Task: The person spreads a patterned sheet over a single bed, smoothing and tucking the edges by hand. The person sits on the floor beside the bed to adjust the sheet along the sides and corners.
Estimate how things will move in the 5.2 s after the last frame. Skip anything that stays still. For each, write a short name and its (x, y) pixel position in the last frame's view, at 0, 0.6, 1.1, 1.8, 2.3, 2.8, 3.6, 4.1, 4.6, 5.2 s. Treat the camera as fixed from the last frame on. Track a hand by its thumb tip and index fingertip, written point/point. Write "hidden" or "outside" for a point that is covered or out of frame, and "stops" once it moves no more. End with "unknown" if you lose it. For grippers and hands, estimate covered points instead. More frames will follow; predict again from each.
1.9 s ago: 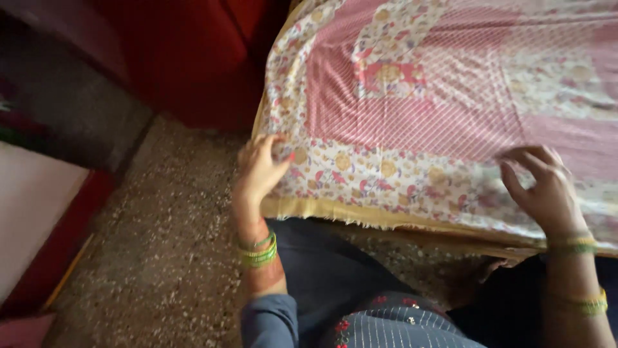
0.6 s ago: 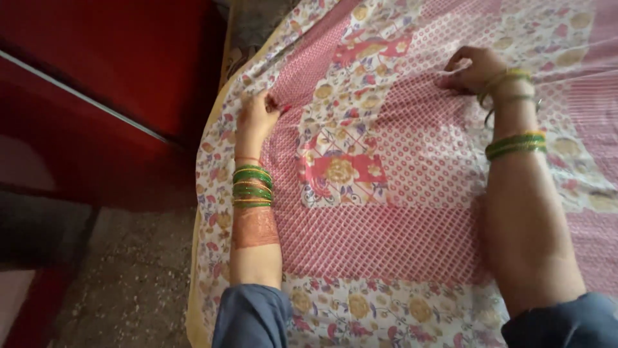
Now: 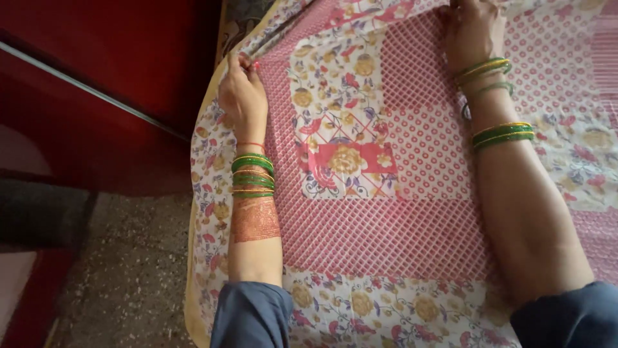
pink and white floral patchwork bedsheet: (430, 155) (431, 152) (446, 147) (460, 222) (459, 279) (494, 263) (467, 255) (451, 243) (454, 316) (399, 304)
left hand: (253, 65)/(246, 65) (255, 66)/(249, 62) (256, 86)/(236, 66) (284, 234)/(270, 204) outside/(303, 337) outside outside outside outside outside
right hand: (455, 15)/(453, 13) (433, 19)/(442, 12) (398, 84)/(423, 44) (451, 347)/(471, 305) outside outside outside outside unknown

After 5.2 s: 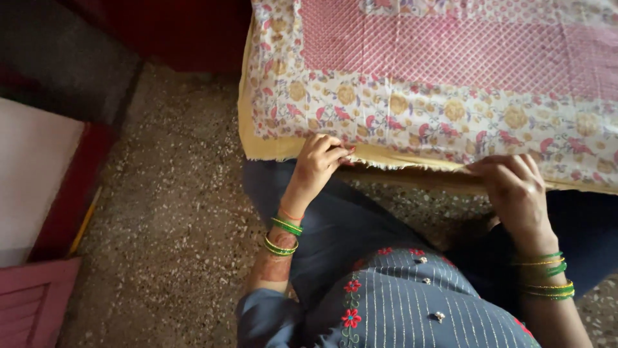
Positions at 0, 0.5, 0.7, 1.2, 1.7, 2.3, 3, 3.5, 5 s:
pink and white floral patchwork bedsheet: (444, 63) (431, 71) (432, 75) (433, 71) (411, 68) (414, 62) (430, 66) (430, 61) outside
left hand: (343, 159)/(347, 150) (315, 150)/(325, 135) (305, 147)/(314, 138) (296, 162)/(305, 155) (294, 159)/(286, 143) (250, 111)/(248, 116) (242, 124)/(239, 131) (314, 130)/(303, 111) (317, 135)/(334, 130)
right hand: (488, 173)/(476, 170) (494, 179)/(488, 176) (497, 185)/(494, 173) (521, 190)/(507, 185) (492, 188)/(494, 173) (511, 182)/(491, 175) (485, 186)/(468, 178) (486, 142)/(481, 124) (535, 147)/(507, 137)

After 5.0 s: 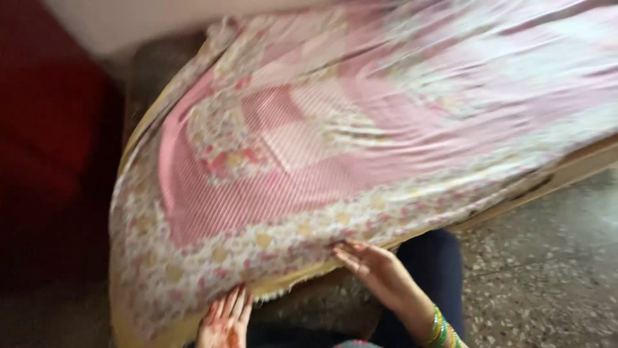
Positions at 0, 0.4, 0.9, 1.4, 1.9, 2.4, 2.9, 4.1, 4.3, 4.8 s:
pink and white floral patchwork bedsheet: (323, 140) (344, 132) (346, 137) (341, 137) (292, 195) (299, 194) (298, 190) (312, 176) (307, 177) (305, 173)
left hand: (211, 301)/(225, 289) (215, 274)/(231, 266) (215, 269)/(225, 279) (213, 271)/(220, 267) (239, 295)/(231, 277) (231, 295)/(237, 275) (237, 288)/(244, 279) (213, 292)/(223, 256) (183, 310)/(191, 265) (303, 287)/(298, 264)
right hand: (364, 247)/(348, 245) (363, 240)/(345, 239) (362, 236)/(346, 235) (350, 252)/(346, 241) (327, 264)/(325, 257) (334, 262)/(333, 253) (345, 258)/(334, 252) (354, 244)/(345, 234) (350, 248)/(341, 232) (438, 233)/(436, 226)

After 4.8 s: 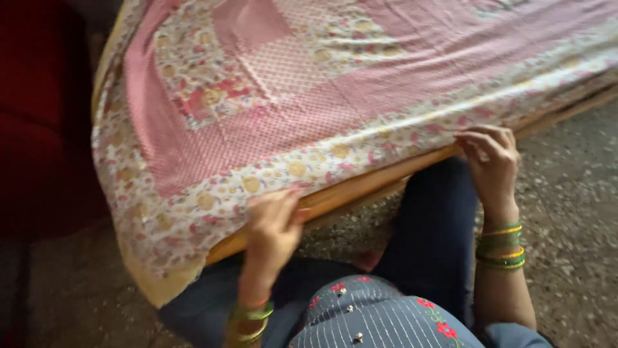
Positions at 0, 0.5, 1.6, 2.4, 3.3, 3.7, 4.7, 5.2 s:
pink and white floral patchwork bedsheet: (295, 87) (301, 87) (301, 92) (308, 94) (305, 96) (303, 92) (303, 90) (311, 88)
left hand: (304, 213)/(295, 191) (371, 168)/(377, 161) (380, 174)/(387, 165) (389, 156)/(383, 147) (366, 161)/(382, 127) (378, 159)/(398, 146) (390, 188)/(394, 168) (350, 145)/(378, 141)
right hand: (458, 143)/(455, 135) (489, 132)/(490, 128) (532, 119)/(534, 131) (529, 126)/(537, 121) (477, 136)/(481, 131) (471, 136)/(476, 134) (474, 124)/(485, 129) (475, 130)/(484, 128)

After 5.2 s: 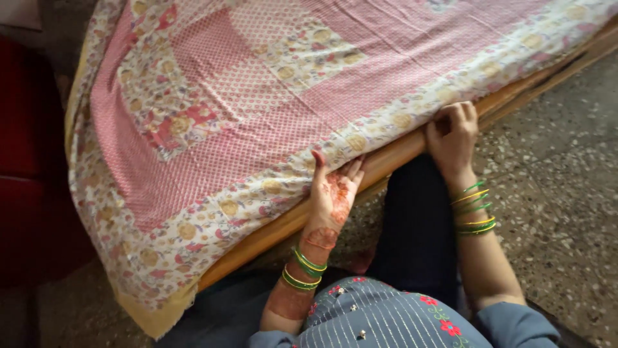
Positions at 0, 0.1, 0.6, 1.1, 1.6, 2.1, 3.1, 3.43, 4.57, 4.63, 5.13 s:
pink and white floral patchwork bedsheet: (266, 106) (265, 104) (261, 104) (260, 104) (264, 103) (260, 112) (226, 161) (205, 183) (185, 179) (182, 180) (190, 166)
left hand: (314, 156)/(343, 145) (315, 152)/(341, 143) (321, 157)/(326, 142) (320, 160)/(327, 146) (322, 160)/(337, 151) (282, 198)/(288, 189) (192, 289)/(198, 279) (183, 294)/(183, 288) (125, 276)/(126, 281) (121, 277)/(125, 285) (98, 279)/(74, 287)
right hand: (434, 118)/(442, 115) (439, 118)/(447, 112) (492, 55)/(524, 53) (509, 37)/(505, 33) (474, 66)/(490, 57) (389, 129)/(386, 123) (322, 205)/(321, 194) (320, 200)/(312, 193) (142, 243)/(116, 207) (125, 262)/(103, 218) (129, 241)/(104, 213)

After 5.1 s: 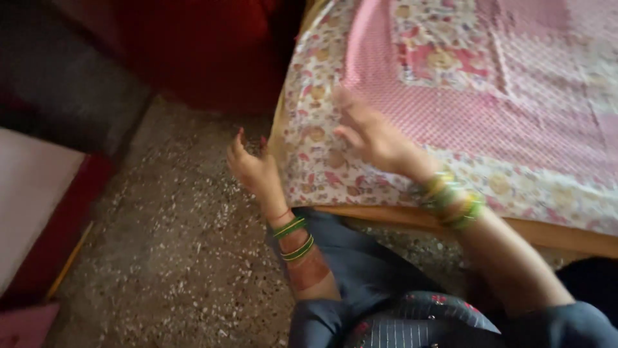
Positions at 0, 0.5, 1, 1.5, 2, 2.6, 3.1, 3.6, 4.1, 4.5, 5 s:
pink and white floral patchwork bedsheet: (473, 111) (516, 93) (527, 94) (481, 110) (424, 118) (449, 81) (461, 48) (467, 51) (473, 59) (437, 91) (418, 125)
left hand: (267, 138)/(248, 130) (339, 121)/(326, 101) (327, 127)/(318, 106) (321, 129)/(305, 111) (323, 126)/(298, 113) (325, 26)/(308, 13) outside outside (317, 19)/(292, 3) (279, 138)/(275, 156) (276, 143)/(276, 146)
right hand: (345, 133)/(342, 92) outside (398, 127)/(403, 91) (396, 109)/(413, 72) (327, 121)/(328, 84) (338, 81)/(345, 90) (340, 78)/(343, 87) (347, 78)/(348, 81) (342, 76)/(343, 81) (334, 97)/(337, 95) (313, 222)/(312, 184)

